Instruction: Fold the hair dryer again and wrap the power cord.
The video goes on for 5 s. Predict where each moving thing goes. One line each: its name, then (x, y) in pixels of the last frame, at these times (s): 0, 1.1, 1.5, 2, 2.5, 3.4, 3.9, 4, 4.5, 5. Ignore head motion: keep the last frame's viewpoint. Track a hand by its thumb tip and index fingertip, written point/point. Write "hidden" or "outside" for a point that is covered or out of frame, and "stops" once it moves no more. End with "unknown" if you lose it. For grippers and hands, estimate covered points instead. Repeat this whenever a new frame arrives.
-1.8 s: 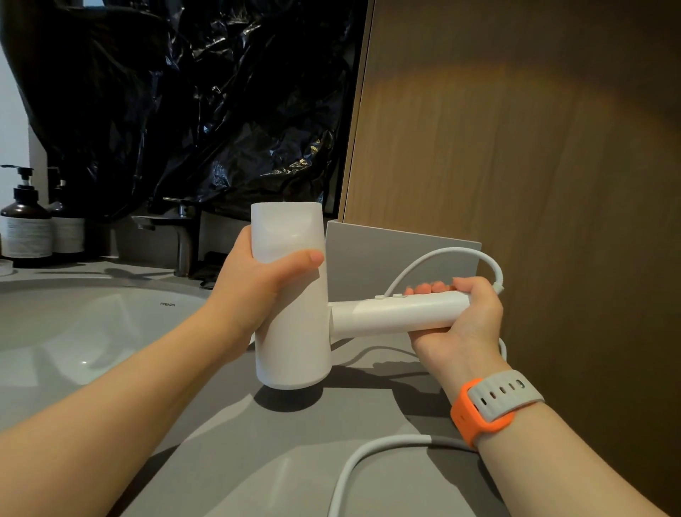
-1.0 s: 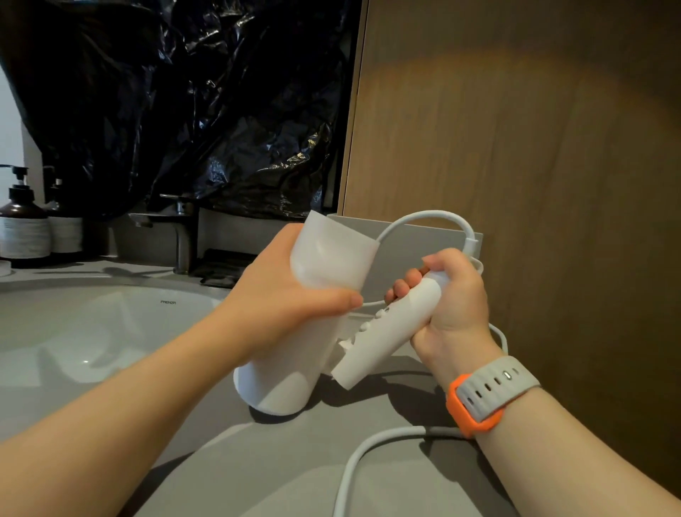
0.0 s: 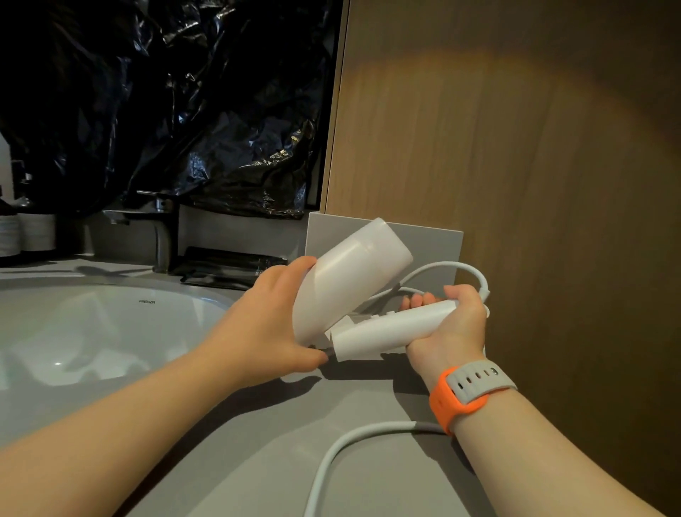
white folding hair dryer with power cord: (351, 290) (343, 277) (303, 261) (312, 268) (314, 244) (224, 188) (222, 195) (223, 199) (230, 209) (261, 230)
left hand: (330, 359)/(327, 266) (314, 317)/(301, 251) (246, 246)/(257, 268) (274, 272)/(298, 316) (275, 261)/(304, 306) (209, 237)/(253, 242) (195, 226)/(243, 239) (197, 224)/(241, 239) (210, 221)/(215, 226) (234, 236)/(217, 227)
right hand: (434, 280)/(430, 288) (430, 251)/(419, 260) (414, 235)/(403, 240) (400, 252)/(384, 253) (385, 258)/(361, 256) (294, 305)/(278, 288) (276, 324)/(257, 304) (277, 326)/(255, 302) (310, 294)/(315, 311) (305, 287)/(298, 299)

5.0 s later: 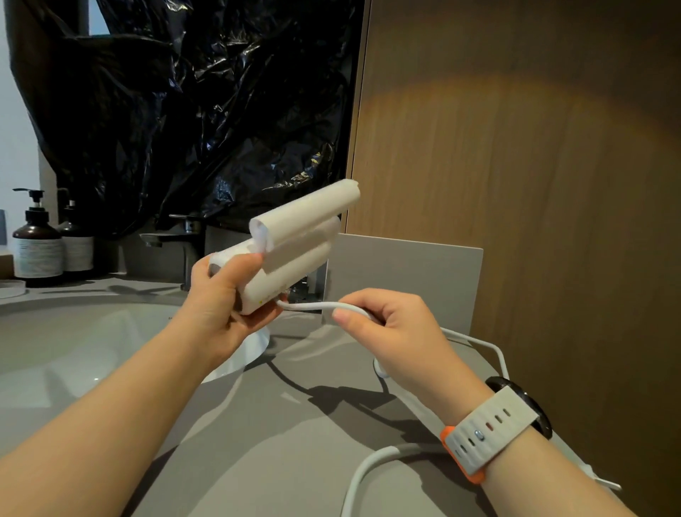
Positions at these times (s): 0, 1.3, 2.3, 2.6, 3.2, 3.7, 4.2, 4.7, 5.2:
white folding hair dryer with power cord: (289, 254) (328, 307) (322, 310) (321, 317) (318, 260) (263, 244) (261, 245) (303, 276) (309, 303)
left hand: (264, 259)/(247, 250) (315, 334)/(321, 266) (295, 326)/(297, 251) (252, 308)/(284, 248) (253, 244)/(294, 264) (217, 244)/(252, 261) (215, 244)/(238, 260) (258, 248)/(251, 267) (298, 277)/(252, 271)
right hand: (333, 309)/(327, 321) (350, 298)/(361, 296) (388, 275)/(394, 279) (403, 267)/(404, 271) (383, 297)/(375, 314) (337, 316)/(351, 338) (306, 329)/(338, 351) (319, 330)/(349, 348) (324, 335)/(334, 347)

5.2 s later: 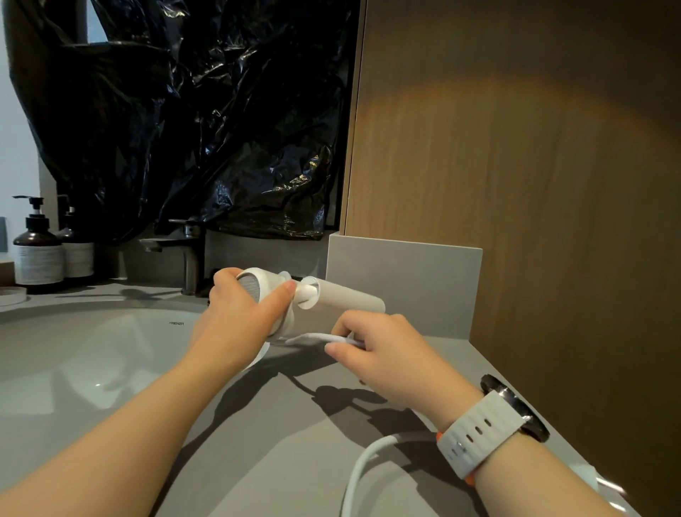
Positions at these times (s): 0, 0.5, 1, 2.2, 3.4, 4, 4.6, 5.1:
white folding hair dryer with power cord: (309, 306) (316, 323) (325, 340) (312, 333) (294, 328) (284, 313) (302, 318) (320, 334)
left hand: (297, 280)/(251, 275) (301, 290)/(267, 279) (304, 337)/(321, 319) (305, 317)/(302, 315) (287, 305)/(273, 298) (275, 291)/(263, 290) (298, 303)/(284, 297) (321, 357)/(304, 316)
right hand: (324, 338)/(334, 350) (352, 301)/(354, 305) (357, 312)/(387, 324) (391, 248)/(354, 243) (448, 274)/(464, 283) (374, 273)/(371, 266) (387, 277)/(390, 303) (408, 269)/(435, 287)

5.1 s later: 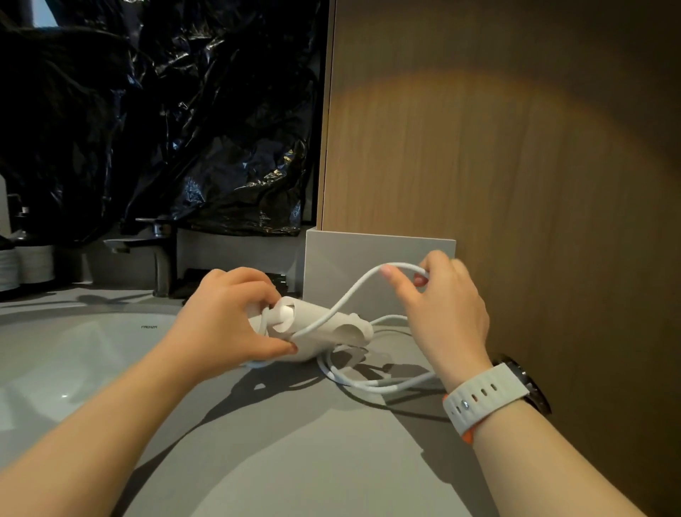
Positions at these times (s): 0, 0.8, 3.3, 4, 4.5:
white folding hair dryer with power cord: (300, 330) (277, 304) (356, 294) (298, 269) (295, 275)
left hand: (302, 353)/(283, 313) (278, 305)/(255, 284) (287, 333)/(324, 314) (256, 263)/(267, 263) (271, 266)/(235, 253)
right hand: (385, 262)/(412, 279) (423, 273)/(426, 282) (377, 317)/(374, 304) (335, 314)/(344, 337) (333, 329)/(330, 341)

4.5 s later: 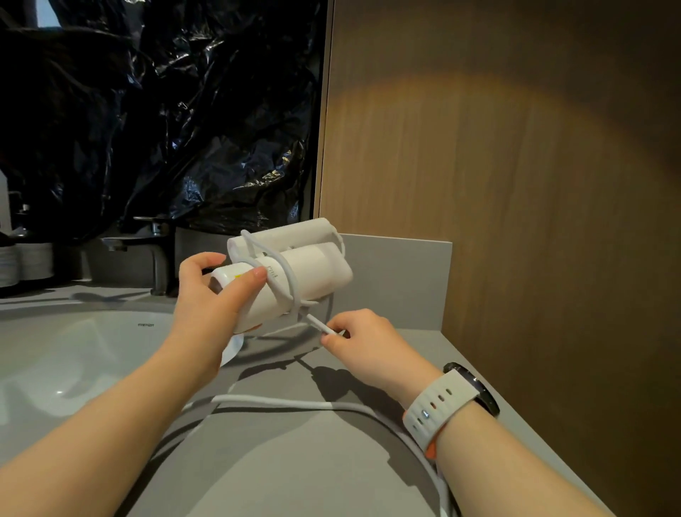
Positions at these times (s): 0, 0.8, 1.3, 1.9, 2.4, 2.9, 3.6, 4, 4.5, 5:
white folding hair dryer with power cord: (287, 275) (293, 293) (310, 328) (315, 329) (326, 333) (329, 335) (340, 346) (342, 351) (341, 360) (325, 359)
left hand: (263, 265)/(228, 252) (276, 285)/(252, 269) (294, 327)/(276, 300) (326, 368)/(299, 272) (317, 376)/(305, 276) (318, 379)/(313, 276) (336, 379)/(334, 288) (348, 320)/(334, 283) (323, 348)/(329, 297) (297, 341)/(307, 296)
right hand: (324, 329)/(322, 342) (323, 312)/(332, 320) (320, 325)/(343, 311) (308, 336)/(340, 327) (360, 336)/(350, 346) (338, 285)/(377, 289) (336, 282)/(382, 303) (333, 288)/(370, 300) (354, 303)/(357, 315) (373, 315)/(368, 322)

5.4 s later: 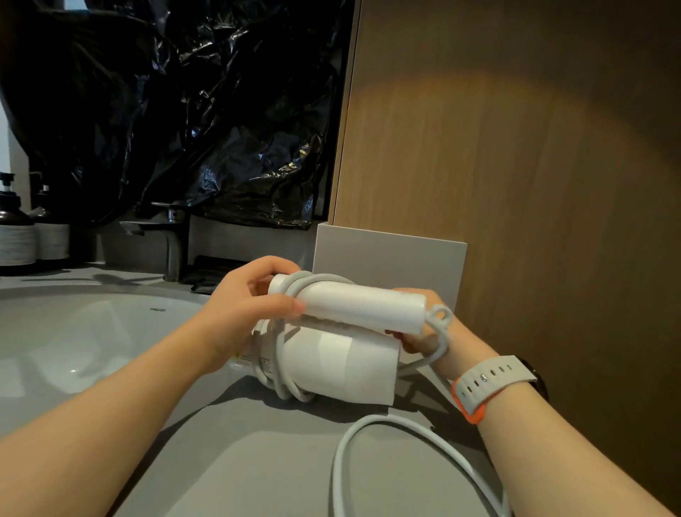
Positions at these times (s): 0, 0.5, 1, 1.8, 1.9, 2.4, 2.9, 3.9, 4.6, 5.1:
white folding hair dryer with power cord: (332, 343) (287, 266) (261, 255) (261, 257) (263, 261) (279, 265) (300, 303) (327, 319) (330, 323) (330, 325)
left hand: (301, 316)/(310, 284) (248, 254)/(264, 260) (227, 252)/(241, 255) (218, 233)/(205, 243) (220, 233)/(208, 243) (257, 236)/(237, 232) (291, 275)/(263, 246) (334, 348)/(329, 271) (331, 326)/(329, 270) (331, 315)/(321, 275)
right hand: (376, 309)/(376, 308) (357, 304)/(341, 313) (352, 281)/(346, 286) (331, 322)/(328, 329) (332, 321)/(332, 330) (342, 338)/(341, 347) (323, 343)/(335, 357) (329, 327)/(333, 340) (366, 303)/(389, 324) (376, 269)/(387, 287)

